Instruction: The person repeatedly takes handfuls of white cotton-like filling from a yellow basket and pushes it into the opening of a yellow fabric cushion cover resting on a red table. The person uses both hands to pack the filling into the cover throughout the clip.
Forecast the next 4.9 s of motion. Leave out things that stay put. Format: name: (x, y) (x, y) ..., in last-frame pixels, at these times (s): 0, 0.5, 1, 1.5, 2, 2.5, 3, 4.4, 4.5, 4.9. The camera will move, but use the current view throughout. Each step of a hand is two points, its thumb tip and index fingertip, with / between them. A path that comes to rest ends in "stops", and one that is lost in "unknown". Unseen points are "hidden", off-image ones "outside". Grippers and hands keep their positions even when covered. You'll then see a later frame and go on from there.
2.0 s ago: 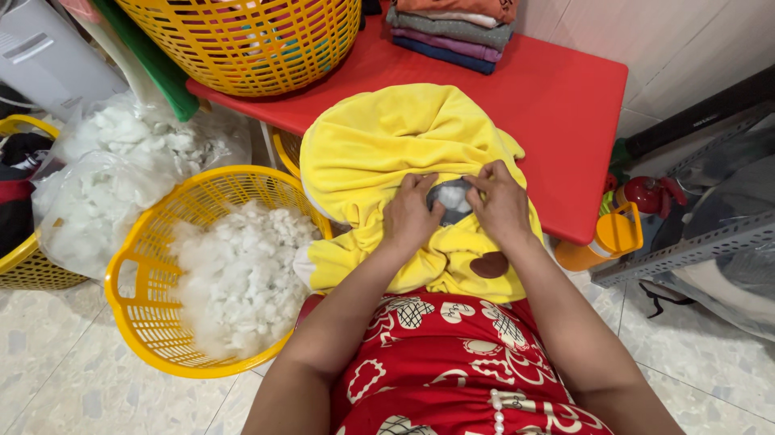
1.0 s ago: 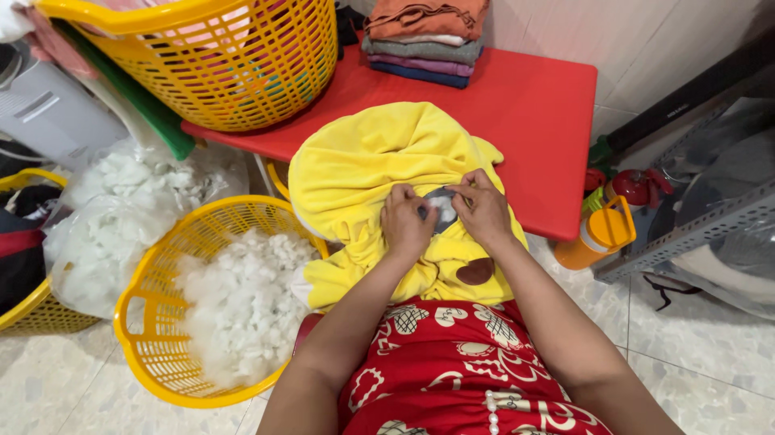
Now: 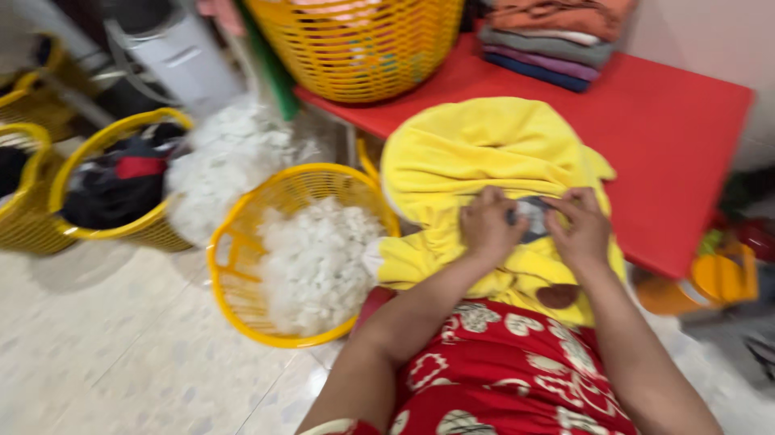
yellow plush cushion cover: (496, 202) (490, 190) stops
tuft of white stuffing: (530, 215) (528, 214) (518, 213) (521, 234) (526, 231) (530, 228) (507, 262) (503, 238) (498, 236) (485, 234)
left hand: (525, 221)/(515, 210) (504, 234)/(509, 222) (494, 232)/(496, 208) (506, 253)/(511, 220) (512, 247)/(505, 207) (503, 240)/(504, 218) (499, 242)/(517, 241) (515, 238)/(518, 237) (504, 231)/(511, 231) (494, 226)/(503, 224)
right hand: (547, 212)/(546, 196) (546, 222)/(551, 194) (519, 224)/(518, 206) (525, 254)/(526, 241) (525, 245)/(528, 231) (524, 233)/(536, 225) (501, 264)/(502, 253) (514, 250)/(515, 241) (520, 243)/(518, 230) (514, 215)/(514, 208)

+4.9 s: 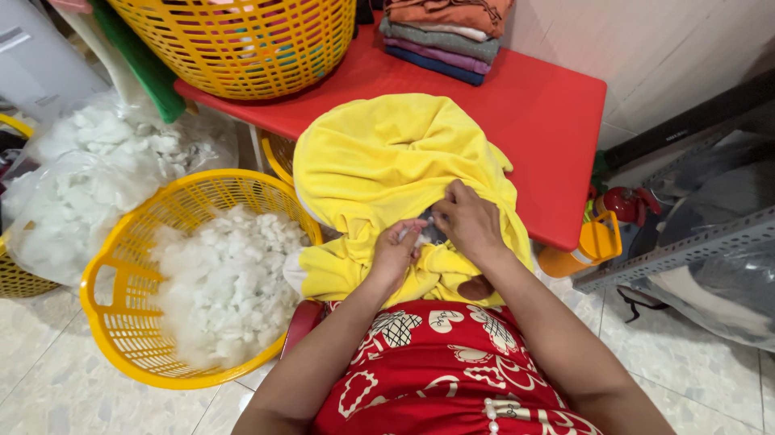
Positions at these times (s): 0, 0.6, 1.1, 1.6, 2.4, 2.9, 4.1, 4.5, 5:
yellow plush cushion cover: (406, 195) (401, 199) (404, 202) (422, 200) (420, 212) (422, 195) (420, 199) (418, 202) (411, 198)
tuft of white stuffing: hidden hidden hidden (449, 228) (444, 239) (451, 230) (454, 228) (459, 236) (416, 246)
left hand: (419, 230)/(427, 226) (428, 243)/(426, 240) (423, 246)/(425, 239) (395, 239)/(397, 232) (234, 271)/(229, 286) (426, 245)/(424, 216) (265, 228)/(266, 227) (301, 214)/(294, 200) (421, 254)/(423, 242)
right hand: (436, 217)/(435, 210) (431, 268)/(429, 260) (442, 246)/(434, 229) (461, 227)/(460, 217) (457, 248)/(445, 226) (462, 239)/(458, 224) (456, 237)/(465, 230) (458, 244)/(456, 230) (440, 268)/(436, 232)

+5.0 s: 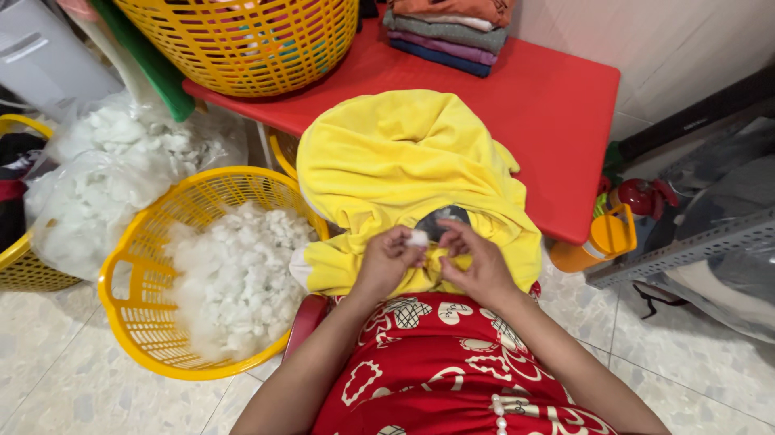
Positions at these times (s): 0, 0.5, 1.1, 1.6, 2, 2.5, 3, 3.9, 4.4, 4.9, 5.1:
yellow plush cushion cover: (413, 191) (411, 190) (419, 187) (413, 192) (412, 189) (415, 191) (424, 196) (428, 191) (432, 197) (414, 185) (412, 191)
tuft of white stuffing: (417, 239) (257, 235) hidden hidden hidden hidden hidden hidden hidden hidden hidden
tuft of white stuffing: hidden (451, 220) (460, 192) (456, 229) (449, 219) (420, 226) (303, 203) hidden hidden hidden hidden
left hand: (421, 247)/(424, 235) (272, 231)/(253, 225) (436, 232)/(437, 214) (432, 232)/(426, 192) (457, 239)/(450, 200) (426, 234)/(420, 203) (296, 204)/(295, 195) (283, 275)/(256, 275) (353, 203)/(342, 180) (427, 229)/(432, 213) (430, 233)/(431, 206)
right hand: (439, 262)/(436, 226) (460, 239)/(464, 215) (457, 202)/(468, 187) (457, 244)/(463, 233) (464, 244)/(458, 220) (463, 237)/(457, 211) (471, 242)/(460, 220) (466, 234)/(458, 217) (463, 236)/(455, 218) (456, 234)/(457, 200) (448, 227)/(456, 190)

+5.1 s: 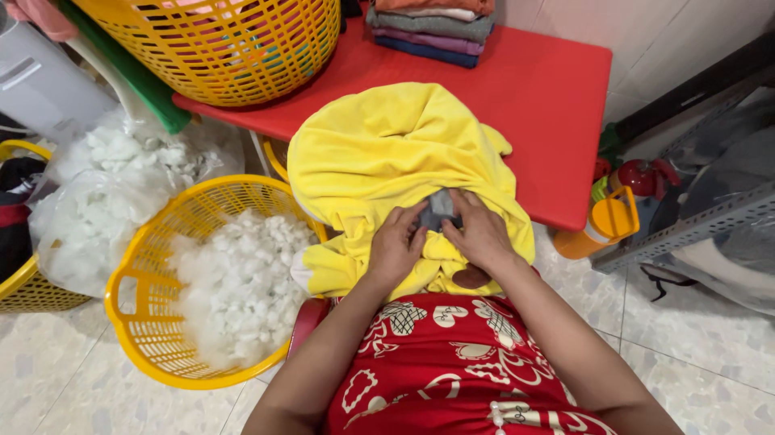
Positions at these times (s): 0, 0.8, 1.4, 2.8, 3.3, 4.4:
tuft of white stuffing: hidden (433, 207) (435, 211) (443, 213) (459, 214) (268, 232)
left hand: (426, 229)/(425, 201) (420, 216)/(425, 209) (420, 224)/(423, 213) (418, 234)/(426, 209) (412, 218)/(417, 195) (260, 226)/(254, 215)
right hand: (444, 222)/(450, 183) (436, 224)/(439, 203) (446, 221)/(447, 211) (436, 223)/(441, 206) (465, 213)/(459, 203) (456, 242)/(449, 223)

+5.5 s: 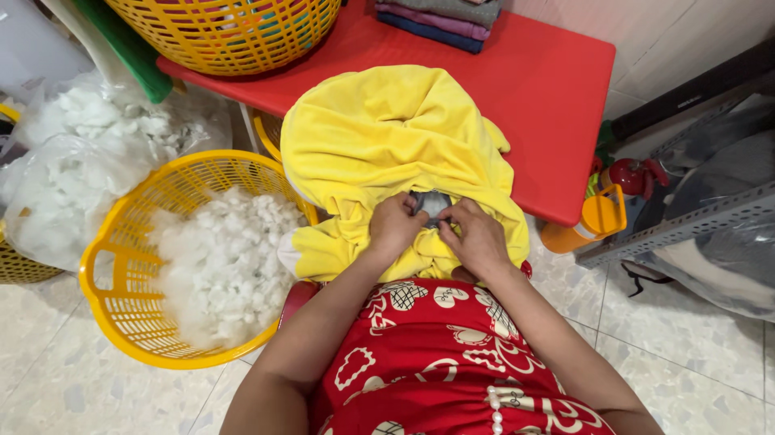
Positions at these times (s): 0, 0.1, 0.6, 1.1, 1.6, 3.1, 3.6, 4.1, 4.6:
yellow plush cushion cover: (401, 172) (399, 171) (398, 174) (398, 175) (389, 172) (407, 174) (414, 186) stops
tuft of white stuffing: (434, 205) (427, 206) (421, 205) (426, 202) hidden (443, 209) (372, 215) (370, 219) (380, 218)
left hand: (424, 216)/(412, 210) (418, 215)/(414, 210) (416, 215)/(417, 207) (419, 216)/(407, 202) (405, 215)/(401, 201) (446, 228)/(442, 196) (372, 215)/(372, 204) (370, 223)/(369, 212) (372, 217)/(377, 207)
right hand: (439, 225)/(442, 218) (442, 219)/(441, 207) (427, 220)/(433, 210) (427, 216)/(432, 194) (423, 210)/(424, 204) (457, 213)/(450, 209) (402, 243)/(390, 226) (423, 236)/(413, 223) (436, 233)/(429, 209)

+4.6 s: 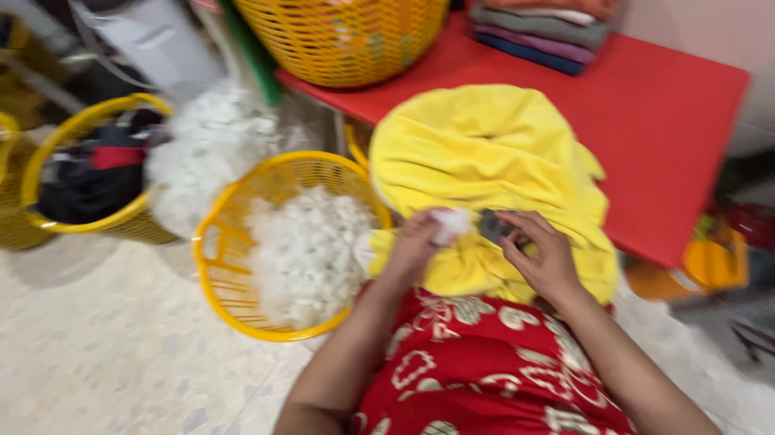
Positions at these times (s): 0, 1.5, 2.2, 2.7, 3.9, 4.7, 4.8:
tuft of white stuffing: (449, 225) (357, 186) (375, 222) (425, 227) hidden hidden hidden
tuft of white stuffing: hidden (498, 247) (468, 241) (437, 226) hidden hidden hidden
left hand: (442, 223)/(448, 213) (361, 183)/(358, 176) (376, 224)/(382, 214) (434, 230)/(436, 213) (444, 226)/(452, 212) (541, 224)/(527, 215) (539, 224)/(526, 214)
right hand: (506, 245)/(502, 220) (501, 258)/(500, 250) (468, 253)/(464, 237) (449, 260)/(444, 221) (548, 245)/(546, 234) (551, 242)/(550, 225) (551, 243)/(548, 226)

